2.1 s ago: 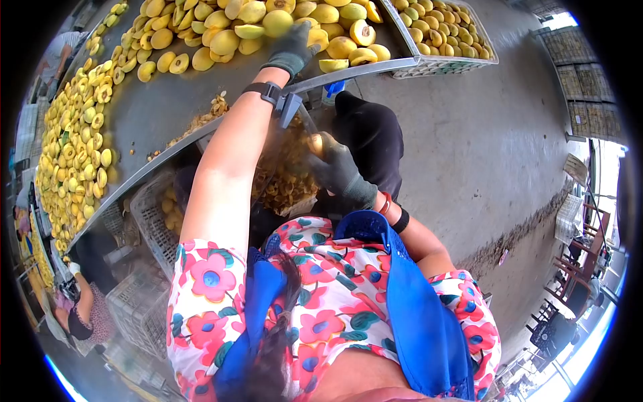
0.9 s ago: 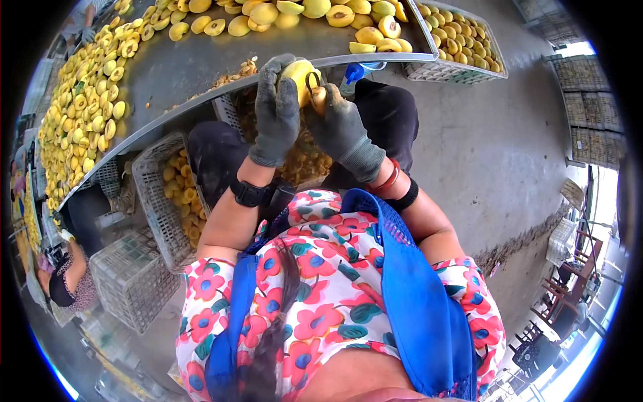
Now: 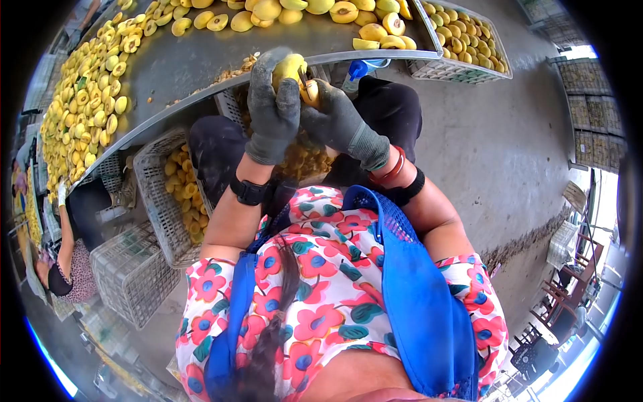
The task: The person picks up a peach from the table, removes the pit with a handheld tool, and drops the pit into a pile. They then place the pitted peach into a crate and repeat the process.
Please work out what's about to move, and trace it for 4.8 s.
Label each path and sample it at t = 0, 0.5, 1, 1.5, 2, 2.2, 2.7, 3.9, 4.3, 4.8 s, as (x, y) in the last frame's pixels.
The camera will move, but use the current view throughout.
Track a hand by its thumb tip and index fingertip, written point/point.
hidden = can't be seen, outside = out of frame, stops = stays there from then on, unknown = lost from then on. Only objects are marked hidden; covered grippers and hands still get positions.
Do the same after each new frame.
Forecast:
wooden-handled pitting tool: (310, 88) (305, 81) (303, 77) (306, 91) (298, 95) (300, 93) (298, 89) (290, 101) (289, 105) (289, 98)
yellow peach half: (289, 72) (284, 63) (282, 58) (296, 70) (291, 73) (293, 73) (299, 65) (293, 74) (252, 67) (208, 90)
left hand: (286, 79)/(285, 54) (268, 64)/(273, 45) (277, 67)/(277, 40) (279, 65)/(292, 48) (264, 59)/(284, 56) (268, 59)/(289, 54) (275, 49)/(298, 49) (259, 52)/(292, 53) (206, 52)/(246, 47) (218, 95)/(201, 80)
right hand: (296, 110)/(298, 99) (290, 95)/(297, 84) (285, 90)/(289, 81) (300, 117)/(296, 109) (286, 106)/(286, 99) (295, 121)/(290, 117) (293, 107)/(288, 106) (280, 120)/(285, 124) (285, 122)/(290, 108) (288, 111)/(291, 104)

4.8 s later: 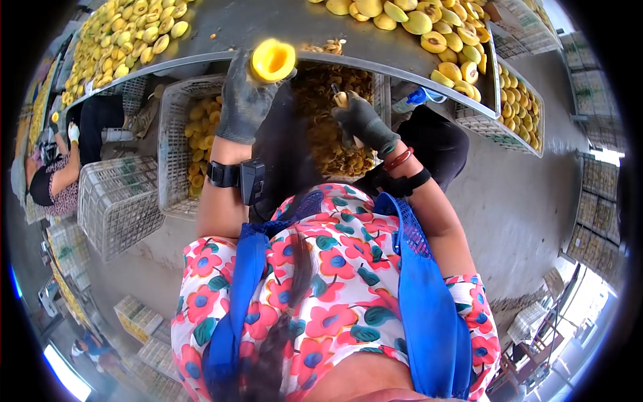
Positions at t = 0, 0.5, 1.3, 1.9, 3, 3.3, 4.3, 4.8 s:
wooden-handled pitting tool: (341, 98) (338, 117) (353, 124) (365, 130) (499, 43) (496, 35) (498, 84) (498, 34)
yellow peach half: (272, 60) (191, 146) hidden hidden hidden hidden hidden hidden
left hand: (280, 69)/(270, 47) (189, 147)/(183, 141) (239, 173)/(236, 168) (207, 116)/(204, 110) outside outside (395, 19)/outside (381, 31)/(359, 11)
right hand: (336, 111)/(340, 105) (334, 127)/(337, 128) (350, 153)/(357, 146) (356, 138)/(366, 125) (492, 43)/(499, 37) (489, 32)/(490, 29) (491, 86)/(497, 82) (494, 37)/(500, 36)

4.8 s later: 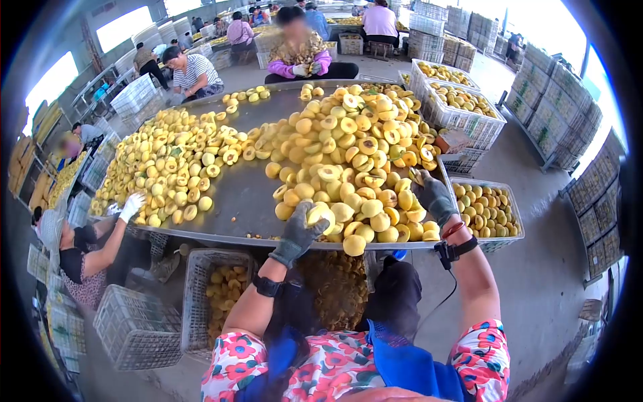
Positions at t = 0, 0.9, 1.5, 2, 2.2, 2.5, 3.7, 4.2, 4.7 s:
wooden-handled pitting tool: (417, 177) (355, 400) (339, 280) (332, 273) (335, 271) (336, 271) (331, 287) (331, 287) (341, 284)
yellow peach half: (320, 218) (307, 254) (301, 251) (312, 258) (317, 259) (323, 259) (324, 267) (273, 259) hidden
left hand: (327, 221)/(315, 206) (315, 254)/(306, 241) (295, 251)/(298, 237) (303, 258)/(306, 239) (311, 261)/(310, 240) (322, 266)/(314, 242) (318, 268)/(326, 252) (268, 261)/(263, 248) (275, 246)/(266, 236)
right hand: (413, 183)/(420, 177) (347, 393)/(314, 390) (336, 293)/(339, 279) (327, 289)/(333, 270) (326, 285)/(329, 271) (326, 280)/(325, 272) (325, 299)/(329, 304) (325, 302)/(326, 284) (338, 293)/(344, 286)

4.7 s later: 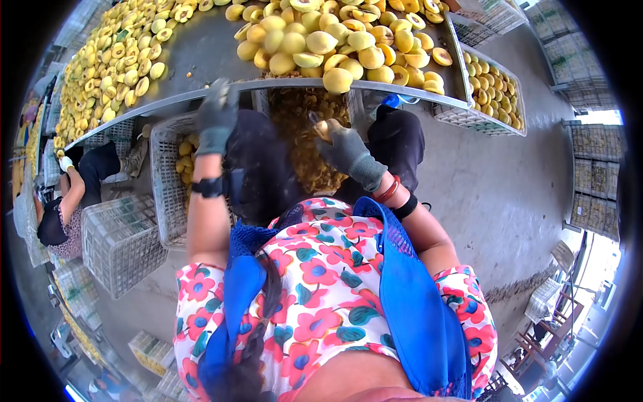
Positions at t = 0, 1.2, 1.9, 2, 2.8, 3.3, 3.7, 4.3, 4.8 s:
wooden-handled pitting tool: (321, 129) (323, 94) (311, 107) (313, 107) (314, 113) (313, 130) (308, 133) (315, 142) (317, 135)
yellow peach half: hidden (295, 75) (292, 86) (293, 86) (303, 89) (305, 104) (296, 98) (170, 185) hidden
left hand: (235, 87)/(224, 79) (300, 77)/(294, 59) (294, 92)/(279, 72) (297, 93)/(282, 73) (304, 97)/(296, 74) (300, 106)/(312, 86) (281, 91)/(295, 75) (175, 183)/(164, 181) (271, 70)/(255, 59)
right hand: (318, 140)/(326, 132) (314, 106)/(314, 89) (299, 119)/(294, 120) (298, 119)/(293, 121) (300, 126)/(301, 127) (310, 145)/(319, 153) (302, 151)/(306, 154) (314, 152)/(318, 145) (313, 145)/(320, 136)

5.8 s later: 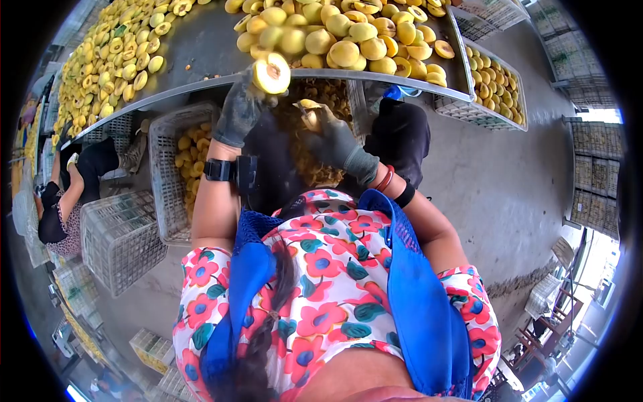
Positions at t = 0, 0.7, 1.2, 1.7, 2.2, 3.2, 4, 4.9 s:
wooden-handled pitting tool: (310, 119) (318, 112) (316, 123) (320, 116) (313, 123) (295, 144) (321, 127) (313, 106)
yellow peach half: (271, 73) (302, 102) (305, 110) (305, 96) (303, 101) (199, 136) hidden hidden
left hand: (255, 85)/(263, 68) (286, 95)/(303, 84) (302, 103)/(308, 92) (304, 92)/(300, 77) (307, 98)/(307, 83) (178, 133)/(189, 124) (162, 153)/(147, 153) (278, 48)/(274, 42)
right hand: (304, 134)/(306, 106) (314, 125)/(324, 113) (311, 137)/(312, 117) (311, 135)/(304, 132) (306, 144)/(309, 148) (293, 158)/(289, 142) (321, 139)/(323, 129) (308, 118)/(316, 109)

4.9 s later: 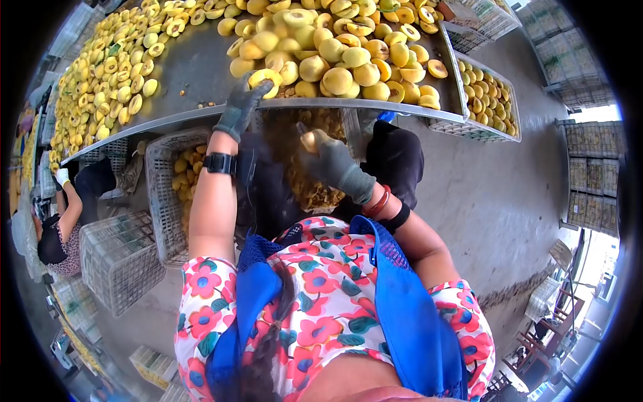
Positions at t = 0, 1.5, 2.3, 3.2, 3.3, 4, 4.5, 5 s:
wooden-handled pitting tool: (307, 140) (315, 145) (317, 169) (337, 158) (338, 155) (314, 139) stops
yellow peach half: (264, 82) (306, 116) hidden hidden hidden hidden hidden hidden
yellow peach half: hidden hidden hidden (300, 63) (292, 65) (290, 119) (291, 121) (298, 123)
left hand: (271, 80)/(267, 73) (306, 122)/(304, 99) (171, 169)/(161, 164) (308, 70)/(288, 48) (294, 68)/(281, 52) (280, 118)/(284, 92) (288, 129)/(277, 102) (296, 133)/(288, 103)
right hand: (302, 153)/(311, 143) (307, 159)/(307, 166) (312, 184)/(316, 182) (331, 176)/(333, 170) (329, 165)/(332, 160) (302, 158)/(309, 146) (302, 149)/(308, 139) (301, 148)/(300, 140)

